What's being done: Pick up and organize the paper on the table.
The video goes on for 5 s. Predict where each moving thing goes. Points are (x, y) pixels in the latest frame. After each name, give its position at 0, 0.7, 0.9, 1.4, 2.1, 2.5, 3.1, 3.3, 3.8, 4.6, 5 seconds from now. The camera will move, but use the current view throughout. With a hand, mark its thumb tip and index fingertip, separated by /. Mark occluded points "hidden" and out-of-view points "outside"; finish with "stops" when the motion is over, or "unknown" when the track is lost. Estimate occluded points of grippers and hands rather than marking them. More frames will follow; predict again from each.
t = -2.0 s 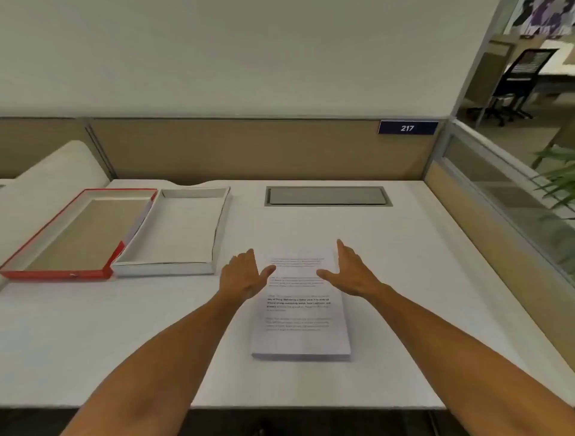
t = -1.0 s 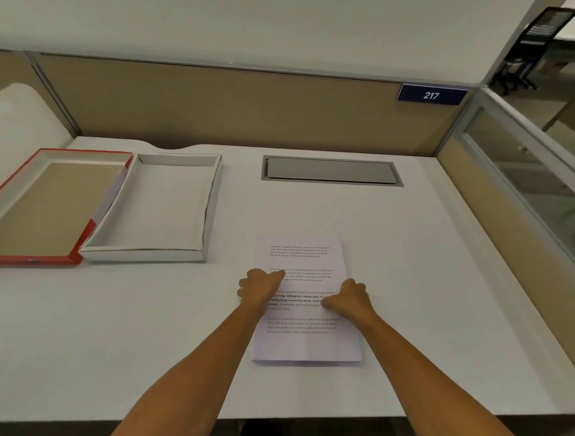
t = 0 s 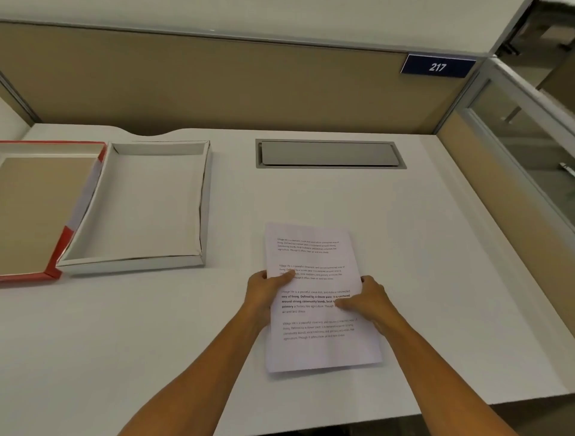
stack of printed paper: (316, 293) (362, 255) (379, 242) (366, 242) (360, 260) (358, 263) (364, 264) (363, 264) (351, 253) (348, 257) (346, 258)
left hand: (297, 277)/(292, 274) (358, 249)/(340, 227) (350, 239)/(331, 217) (321, 244)/(313, 226) (325, 263)/(310, 236) (319, 266)/(303, 245) (321, 269)/(315, 254) (323, 266)/(319, 253) (317, 258)/(310, 244) (314, 266)/(303, 254) (311, 272)/(301, 258)
right hand: (332, 305)/(353, 285) (380, 249)/(371, 232) (399, 240)/(395, 223) (380, 239)/(381, 217) (383, 261)/(379, 240) (379, 277)/(383, 247) (379, 263)/(387, 246) (369, 270)/(381, 252) (362, 260)/(379, 244) (357, 270)/(375, 249) (353, 272)/(372, 253)

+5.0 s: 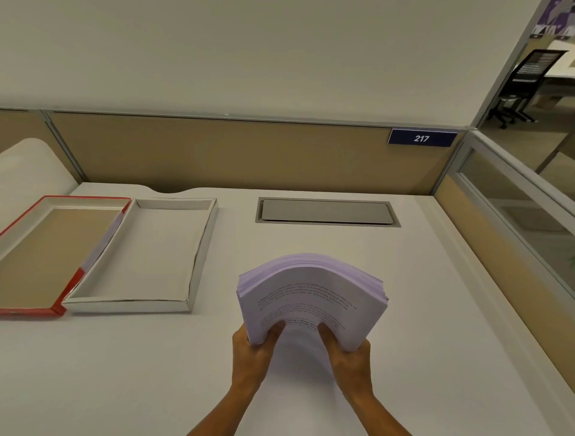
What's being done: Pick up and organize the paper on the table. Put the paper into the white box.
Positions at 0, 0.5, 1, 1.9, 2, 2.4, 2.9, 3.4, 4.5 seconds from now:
stack of printed paper: (308, 310) (305, 308) (296, 312) (172, 260) (161, 255) (141, 240) (147, 242) (152, 247) (148, 247)
left hand: (280, 323)/(271, 309) (277, 321)/(271, 307) (275, 318)/(254, 301) (149, 253)/(150, 256) (137, 247)/(138, 251) (121, 237)/(121, 241) (128, 240)/(125, 243) (130, 246)/(127, 247) (133, 225)/(127, 246)
right hand: (319, 325)/(334, 306) (323, 321)/(323, 315) (314, 303)/(315, 302) (204, 260)/(203, 260) (196, 247)/(193, 251) (179, 235)/(170, 237) (182, 238)/(179, 240) (182, 243)/(178, 244) (173, 249)/(177, 245)

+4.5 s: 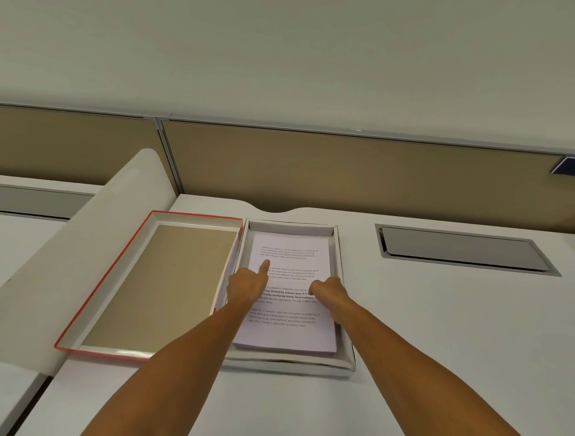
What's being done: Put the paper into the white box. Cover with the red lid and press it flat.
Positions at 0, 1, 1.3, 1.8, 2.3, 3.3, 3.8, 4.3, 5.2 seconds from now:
red box lid: (160, 281) (160, 281) (160, 281) (168, 284) (171, 280) (203, 252) (234, 259) (265, 263) (287, 284)
left hand: (267, 261)/(256, 283) (222, 295)/(215, 287) (183, 314)/(175, 307) (149, 342)/(102, 351) (133, 350)/(127, 350) (198, 331)/(159, 310) (159, 318)/(175, 319) (223, 308)/(221, 316) (244, 314)/(223, 302)
right hand: (313, 293)/(314, 287) (288, 310)/(296, 282) (288, 319)/(300, 294) (260, 306)/(275, 273) (211, 310)/(222, 270) (189, 221)/(177, 232) (228, 232)/(234, 231) (302, 274)/(311, 254) (331, 329)/(355, 298)

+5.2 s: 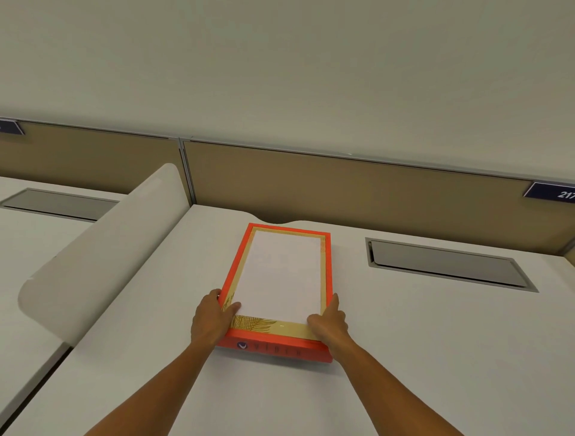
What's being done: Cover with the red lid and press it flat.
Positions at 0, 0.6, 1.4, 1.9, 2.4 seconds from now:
left hand: (239, 301)/(222, 291) (240, 306)/(221, 288) (277, 287)/(266, 263) (277, 289)/(266, 264) (290, 291)/(272, 262)
right hand: (313, 318)/(337, 294) (307, 322)/(328, 297) (290, 286)/(311, 267) (290, 289)/(310, 269) (292, 295)/(315, 273)

